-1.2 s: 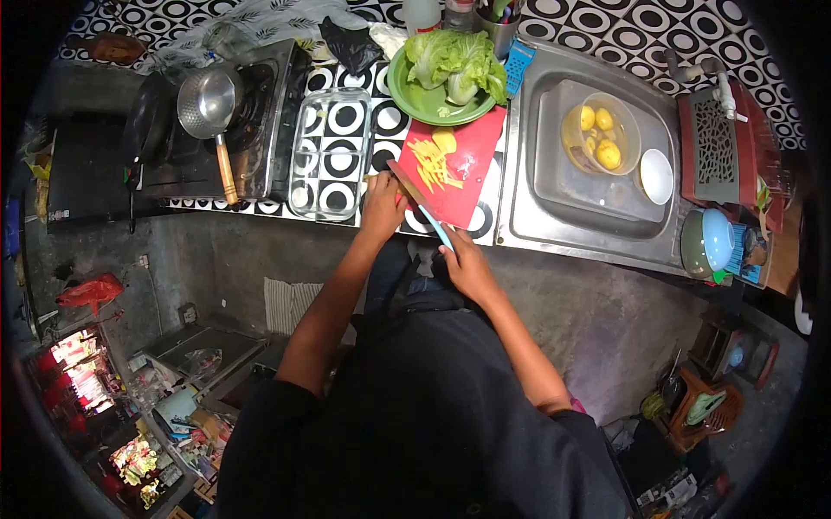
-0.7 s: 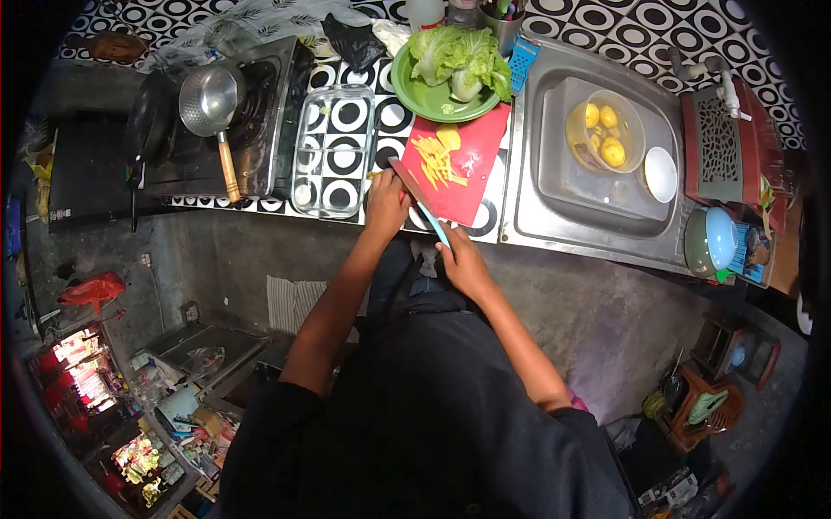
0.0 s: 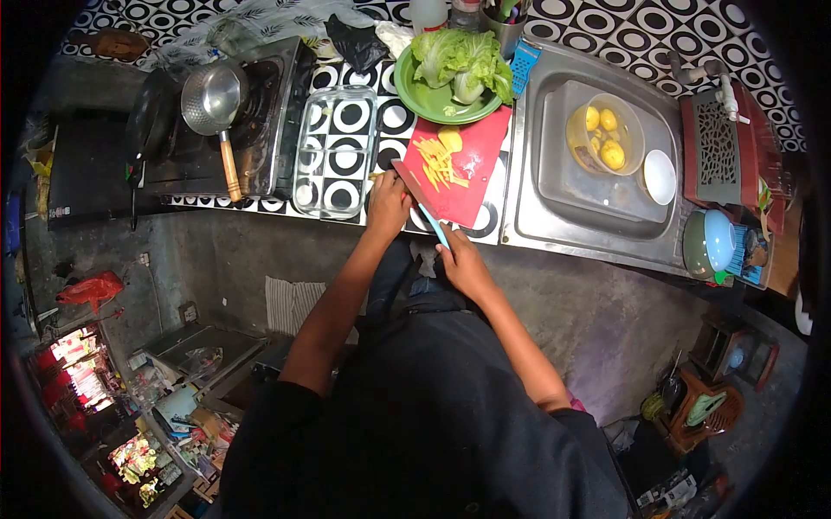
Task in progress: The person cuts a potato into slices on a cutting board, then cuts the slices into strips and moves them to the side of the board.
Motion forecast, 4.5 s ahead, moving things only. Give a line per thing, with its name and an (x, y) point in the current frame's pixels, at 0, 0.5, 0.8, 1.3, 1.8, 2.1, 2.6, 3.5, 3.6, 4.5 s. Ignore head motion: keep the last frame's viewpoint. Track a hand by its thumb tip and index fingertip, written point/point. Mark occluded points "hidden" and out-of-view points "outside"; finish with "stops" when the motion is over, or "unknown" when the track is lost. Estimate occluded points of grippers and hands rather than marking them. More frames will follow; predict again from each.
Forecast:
left hand: (409, 196)/(408, 178) (409, 199)/(410, 182) (411, 201)/(414, 190) (410, 202)/(415, 189) (411, 202)/(415, 189) (411, 203)/(413, 192) (407, 205)/(411, 187) (409, 211)/(410, 187) stops
right hand: (440, 247)/(441, 221) (440, 247)/(437, 216) (439, 247)/(436, 216) (439, 248)/(435, 217) (440, 246)/(437, 214) (438, 248)/(434, 215) (447, 256)/(442, 216) (444, 257)/(440, 214) (443, 255)/(441, 212) (425, 222)/(424, 189)

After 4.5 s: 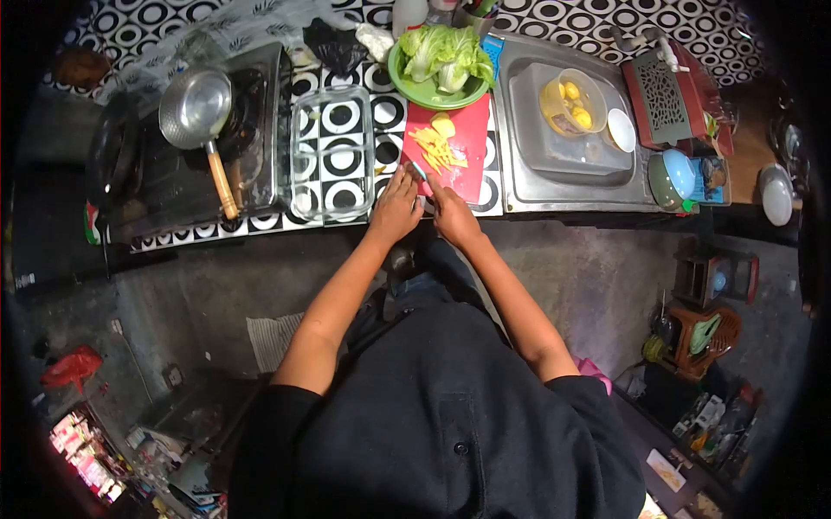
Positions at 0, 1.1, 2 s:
knife with light blue handle: (421, 175) (443, 177) (431, 187)
right hand: (437, 205)/(431, 173) (464, 211)/(459, 183) (450, 221)/(446, 192)

